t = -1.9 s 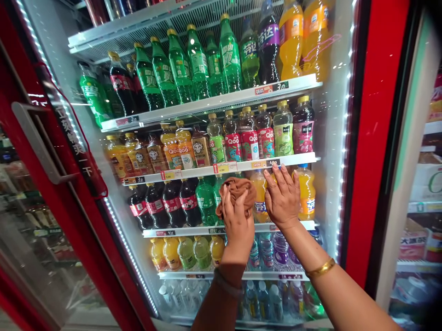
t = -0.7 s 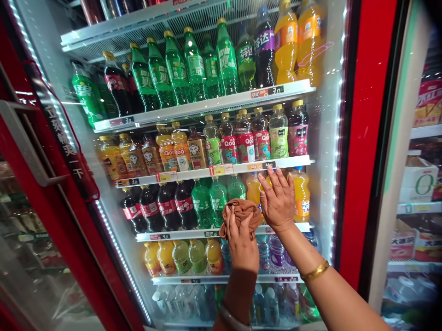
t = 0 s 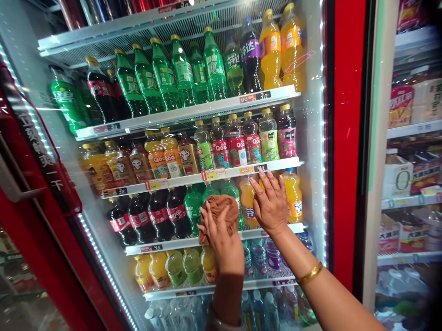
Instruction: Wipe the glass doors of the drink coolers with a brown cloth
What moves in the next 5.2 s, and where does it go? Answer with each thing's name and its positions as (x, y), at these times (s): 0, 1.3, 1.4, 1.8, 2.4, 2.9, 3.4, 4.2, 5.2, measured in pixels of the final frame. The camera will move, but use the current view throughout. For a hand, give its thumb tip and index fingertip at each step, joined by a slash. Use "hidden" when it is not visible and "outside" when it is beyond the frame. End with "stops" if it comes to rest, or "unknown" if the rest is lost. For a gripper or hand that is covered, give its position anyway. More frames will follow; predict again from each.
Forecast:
brown cloth: (220, 216) (221, 216) (219, 204) (238, 227) (231, 216) (226, 213) (248, 197) (252, 182) (246, 177)
left hand: (230, 223)/(229, 208) (229, 228)/(230, 211) (229, 217)/(230, 199) (239, 240)/(248, 223) (234, 234)/(234, 216) (238, 234)/(209, 213) (222, 206)/(214, 186) (230, 198)/(226, 179) (232, 199)/(225, 181)
right hand: (256, 195)/(251, 179) (256, 195)/(251, 178) (255, 195)/(251, 178) (255, 196)/(251, 179) (241, 275)/(232, 241) (228, 231)/(216, 222) (249, 206)/(241, 199) (247, 188)/(237, 183) (245, 183)/(236, 176)

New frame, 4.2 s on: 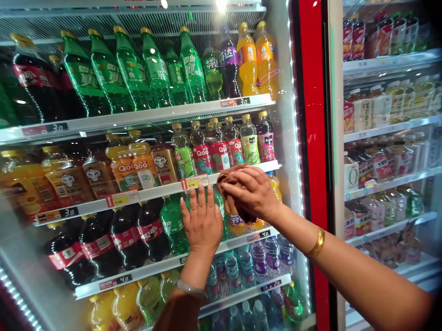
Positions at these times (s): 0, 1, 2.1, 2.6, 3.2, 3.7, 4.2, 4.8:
brown cloth: (238, 188) (232, 184) (246, 205) (250, 204) (256, 208) (250, 203) (249, 191) (243, 202)
right hand: (233, 195)/(223, 191) (231, 190)/(221, 183) (239, 230)/(234, 218) (242, 215)/(236, 210) (247, 217)/(243, 212) (239, 213)/(236, 205) (241, 199)/(234, 190) (233, 213)/(227, 204)

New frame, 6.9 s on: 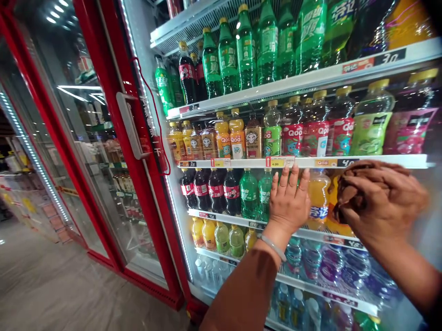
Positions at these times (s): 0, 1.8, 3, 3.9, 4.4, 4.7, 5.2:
brown cloth: (366, 187) (348, 193) (365, 214) (355, 225) (340, 247) (316, 236) (327, 250)
left hand: (303, 194)/(305, 171) (304, 195)/(306, 171) (303, 195)/(305, 171) (301, 201)/(305, 180) (297, 230)/(300, 212) (299, 232)/(300, 213) (299, 243)/(299, 225)
right hand: (337, 193)/(346, 179) (321, 201)/(327, 190) (337, 217)/(349, 207) (345, 222)/(351, 213) (335, 243)/(334, 233) (317, 237)/(313, 224) (326, 248)/(323, 234)

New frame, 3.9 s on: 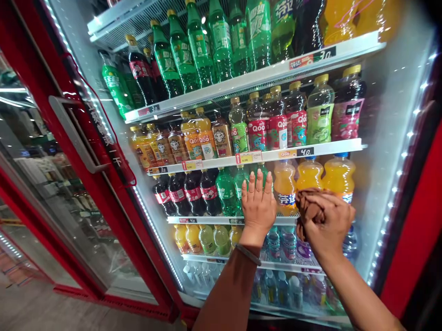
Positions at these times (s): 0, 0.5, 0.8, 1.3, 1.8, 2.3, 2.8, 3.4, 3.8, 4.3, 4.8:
brown cloth: (312, 210) (304, 231) (283, 225) (294, 236) (292, 230) (312, 229) (324, 232) (304, 228) (309, 246) (302, 254) (284, 246)
left hand: (269, 194)/(269, 174) (270, 221)/(270, 204) (272, 223)/(270, 206) (273, 233)/(272, 216) (275, 239)/(273, 222) (273, 239)/(272, 222) (273, 240)/(271, 223) (276, 242)/(273, 225) (276, 246)/(274, 228) (277, 247)/(274, 229) (278, 252)/(276, 231)
right hand: (305, 208)/(308, 199) (300, 227)/(298, 218) (285, 225)/(280, 214) (293, 234)/(289, 221) (293, 228)/(287, 214) (314, 229)/(312, 215) (327, 231)/(327, 218) (304, 228)/(302, 214) (310, 245)/(305, 232) (305, 252)/(299, 241) (277, 255)/(277, 241)

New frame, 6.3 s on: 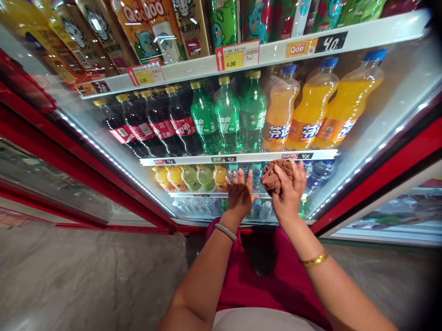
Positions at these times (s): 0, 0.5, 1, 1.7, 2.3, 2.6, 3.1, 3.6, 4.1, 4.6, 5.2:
brown cloth: (278, 176) (290, 171) (291, 173) (263, 185) (265, 191) (292, 182) (307, 185) (302, 196) (301, 197) (301, 199) (309, 200)
left hand: (255, 193)/(250, 173) (258, 195)/(251, 173) (257, 196)/(251, 172) (255, 192)/(252, 172) (257, 193)/(253, 174) (262, 203)/(253, 175) (278, 201)/(276, 175) (276, 201)/(280, 176) (275, 199)/(279, 176) stops
right hand: (278, 185)/(276, 169) (288, 180)/(290, 163) (289, 182)/(295, 162) (268, 190)/(262, 177) (269, 197)/(261, 185) (294, 190)/(294, 172) (309, 190)/(313, 170) (310, 198)/(309, 180) (309, 200)/(307, 183) (310, 202)/(306, 186) (314, 202)/(319, 184)

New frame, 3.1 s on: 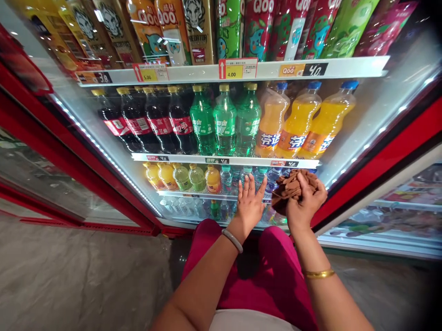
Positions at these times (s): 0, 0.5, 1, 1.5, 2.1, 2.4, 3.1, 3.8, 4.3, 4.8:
brown cloth: (290, 189) (286, 200) (285, 201) (285, 203) (291, 204) (308, 191) (271, 192) (289, 196) (278, 198) (260, 194)
left hand: (264, 204)/(264, 179) (263, 204)/(267, 181) (262, 203)/(267, 180) (262, 201)/(269, 180) (260, 202)/(269, 181) (262, 202)/(269, 181) (261, 199)/(258, 178) (258, 189)/(255, 171) (252, 190)/(254, 174) (247, 194)/(251, 178)
right hand: (292, 195)/(296, 176) (292, 203)/(292, 185) (292, 204)/(291, 188) (293, 206)/(289, 191) (296, 207)/(301, 190) (302, 192)/(320, 174) (273, 199)/(267, 186) (286, 197)/(289, 181) (277, 199)/(278, 183) unknown

